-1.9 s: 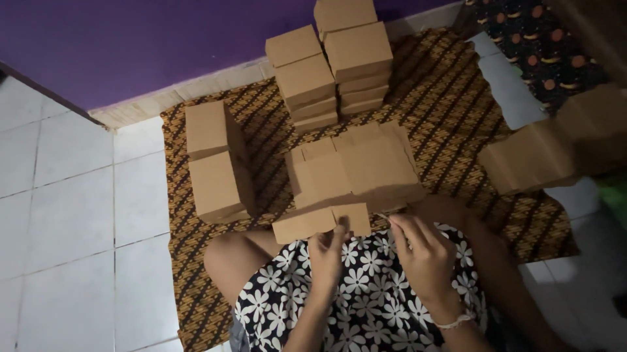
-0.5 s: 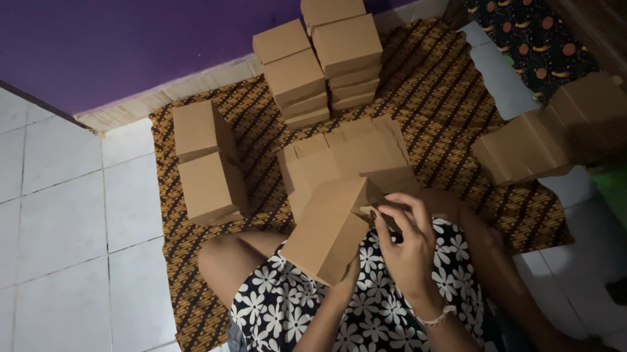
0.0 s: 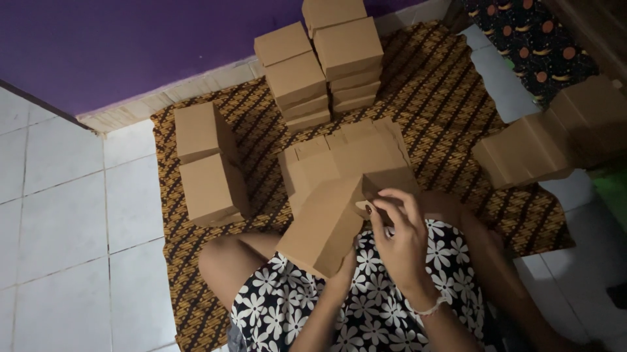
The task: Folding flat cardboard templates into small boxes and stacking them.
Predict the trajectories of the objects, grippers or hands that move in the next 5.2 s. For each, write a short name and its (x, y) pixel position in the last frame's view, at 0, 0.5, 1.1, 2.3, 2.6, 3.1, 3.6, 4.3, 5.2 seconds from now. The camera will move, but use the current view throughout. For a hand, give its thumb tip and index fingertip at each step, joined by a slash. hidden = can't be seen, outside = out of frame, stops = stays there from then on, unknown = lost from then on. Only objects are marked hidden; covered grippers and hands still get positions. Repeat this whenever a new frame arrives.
brown cardboard box template: (328, 227) (320, 224) (322, 222) (307, 223) (299, 217) (289, 210) (360, 229) (347, 222) (344, 226)
left hand: (353, 247)/(354, 242) (344, 238)/(340, 230) (345, 236)/(343, 231) (344, 230)/(343, 224) (331, 223)/(343, 218) (323, 212)/(318, 211) (326, 242)/(323, 230) (306, 246)/(311, 223) (346, 218)/(348, 219)
right hand: (373, 212)/(375, 201) (360, 204)/(360, 195) (355, 206)/(355, 199) (339, 208)/(336, 200) (343, 219)/(323, 203) (357, 250)/(339, 213) (384, 178)/(396, 153) (361, 216)/(378, 189) (356, 223)/(365, 205)

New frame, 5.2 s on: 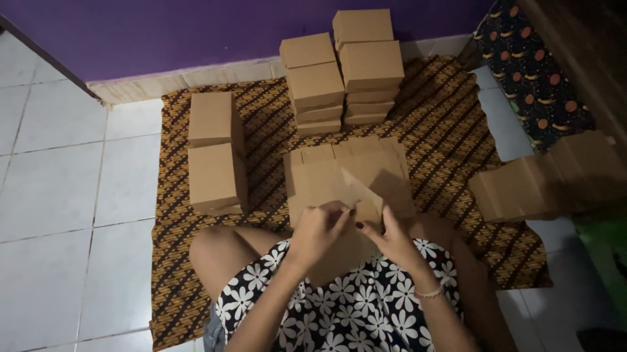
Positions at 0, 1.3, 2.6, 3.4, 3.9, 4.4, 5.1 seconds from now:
brown cardboard box template: (345, 225) (358, 239) (355, 220) (352, 213) (351, 209) (340, 207) (327, 193)
left hand: (349, 216)/(350, 219) (359, 226)/(361, 230) (361, 213)/(361, 205) (360, 206)/(363, 202) (354, 205)/(354, 203) (348, 200)/(344, 199) (352, 229)/(355, 220)
right hand: (357, 224)/(367, 208) (377, 213)/(382, 220) (377, 201)/(383, 205) (370, 196)/(377, 199) (366, 192)/(371, 191) (368, 206)/(363, 199) (349, 225)/(355, 202)

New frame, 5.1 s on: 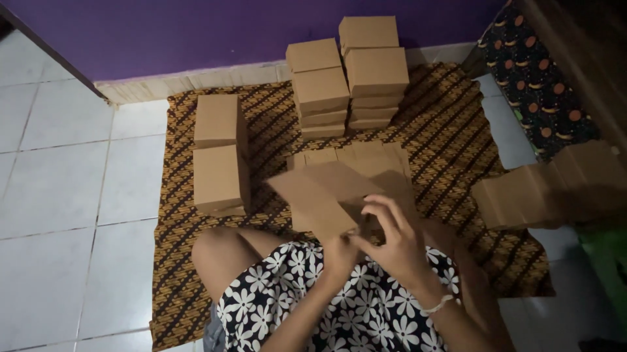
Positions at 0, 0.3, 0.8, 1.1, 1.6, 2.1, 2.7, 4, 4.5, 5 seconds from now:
brown cardboard box template: (331, 200) (333, 222) (343, 231) (346, 224) (355, 224) (358, 242) stops
left hand: (356, 236)/(359, 228) (354, 243)/(349, 231) (338, 260)/(354, 235) (315, 233)/(329, 227) (325, 234)/(319, 222) (335, 239)/(332, 224) (347, 242)/(347, 228) stops
right hand: (353, 233)/(360, 210) (343, 258)/(347, 230) (375, 219)/(370, 218) (363, 226)/(359, 224) (377, 221)/(374, 213) (371, 227)/(374, 220) (366, 228)/(369, 223) stops

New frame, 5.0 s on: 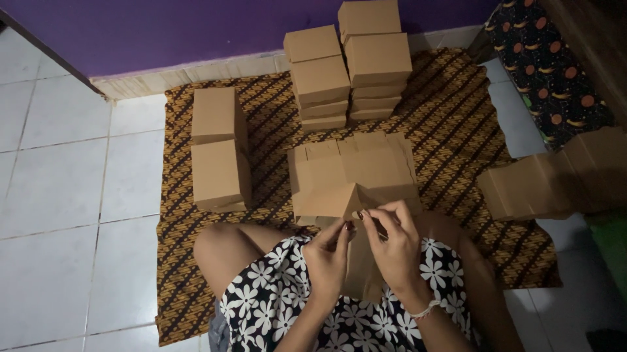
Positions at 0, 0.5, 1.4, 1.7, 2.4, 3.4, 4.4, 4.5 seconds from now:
brown cardboard box template: (358, 230) (355, 230) (347, 229) (341, 226) (340, 226) (349, 204) (358, 213) (352, 213)
left hand: (347, 232)/(344, 220) (347, 230)/(346, 221) (344, 234)/(344, 222) (341, 233)/(338, 218) (342, 236)/(344, 218) (351, 220)/(347, 212) (378, 241)/(370, 220) (376, 240)/(373, 228)
right hand: (364, 218)/(369, 212) (363, 218)/(366, 210) (361, 228)/(364, 220) (358, 230)/(357, 218) (354, 229)/(353, 219) (368, 254)/(361, 233) (368, 256)/(423, 215) (361, 266)/(410, 217)

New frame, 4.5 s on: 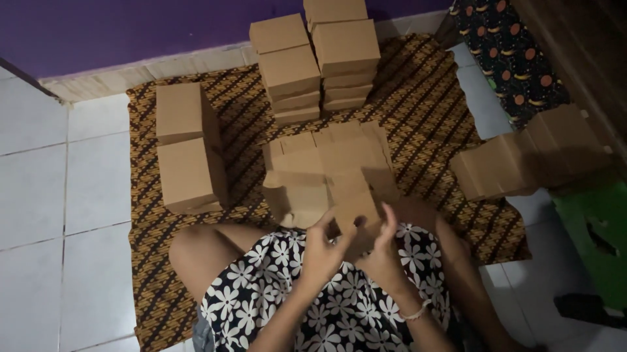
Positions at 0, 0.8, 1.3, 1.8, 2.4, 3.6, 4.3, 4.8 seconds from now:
brown cardboard box template: (328, 205) (326, 198) (322, 207) (334, 191) (338, 189) (321, 206) (321, 202) (321, 197)
left hand: (353, 230)/(350, 218) (357, 232)/(364, 204) (360, 232)/(357, 234) (352, 222)/(354, 229) (362, 228)/(360, 234) (356, 218)/(358, 212) (351, 219)/(350, 210) (350, 217)/(349, 208)
right hand: (342, 257)/(386, 205) (364, 200)/(382, 217) (356, 190)/(364, 199) (355, 189)/(364, 198) (359, 181)/(369, 188) (362, 200)/(367, 204) (358, 196)/(363, 203) (359, 195)/(361, 200)

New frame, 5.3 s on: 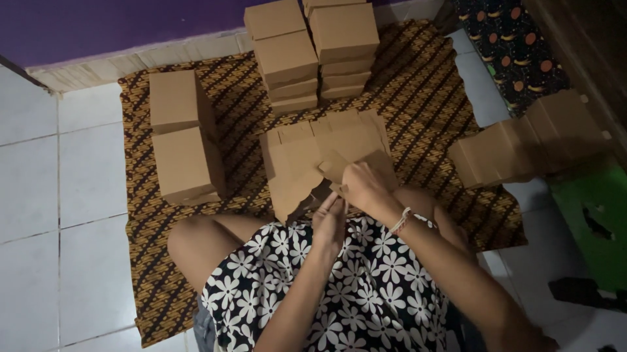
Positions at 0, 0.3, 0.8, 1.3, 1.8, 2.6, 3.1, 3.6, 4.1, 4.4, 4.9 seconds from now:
brown cardboard box template: (318, 188) (312, 191) (308, 189) (307, 192) (308, 187) (328, 199) (336, 175) (337, 183) (333, 172) (332, 179) (338, 169)
left hand: (345, 199)/(341, 187) (336, 192)/(333, 190) (326, 185)/(331, 179) (325, 193)/(319, 180) (322, 194)/(320, 178) (314, 196)/(323, 198) (312, 191)/(305, 184) (281, 191)/(272, 176) (303, 198)/(288, 175) (303, 195)/(288, 173) (294, 188)/(289, 177)
right hand: (344, 188)/(350, 194) (343, 182)/(344, 187) (326, 183)/(327, 186) (329, 182)/(332, 187) (332, 203)/(329, 193) (339, 229)/(347, 196) (359, 206)/(381, 174) (379, 186)/(402, 141) (350, 200)/(366, 153) (350, 236)/(344, 152) (375, 200)/(358, 145)

